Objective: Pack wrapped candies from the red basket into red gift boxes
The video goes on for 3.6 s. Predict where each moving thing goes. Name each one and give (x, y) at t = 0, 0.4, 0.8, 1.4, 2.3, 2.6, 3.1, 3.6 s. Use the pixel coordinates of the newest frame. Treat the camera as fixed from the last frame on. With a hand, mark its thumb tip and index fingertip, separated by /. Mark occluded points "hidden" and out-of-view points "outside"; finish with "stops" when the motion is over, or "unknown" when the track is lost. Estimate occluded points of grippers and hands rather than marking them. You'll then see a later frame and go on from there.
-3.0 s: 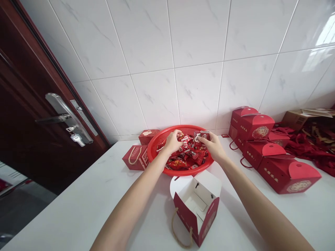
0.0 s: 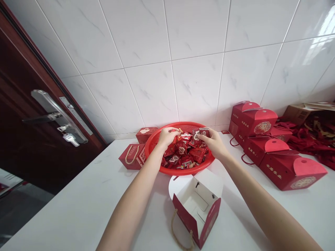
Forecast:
left hand: (179, 133)/(181, 133) (176, 137)/(179, 135) (189, 169)/(190, 163) (188, 154)/(187, 152) (185, 150)/(189, 143) (183, 165)/(193, 160) (193, 145)/(190, 147) (196, 136)/(190, 138)

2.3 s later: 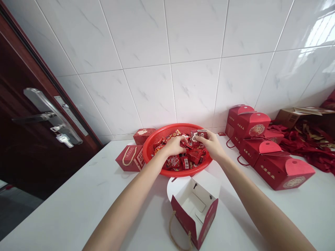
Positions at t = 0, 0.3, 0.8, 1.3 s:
left hand: (183, 151)/(187, 145) (181, 166)/(191, 162) (191, 146)/(188, 148) (194, 138)/(189, 139)

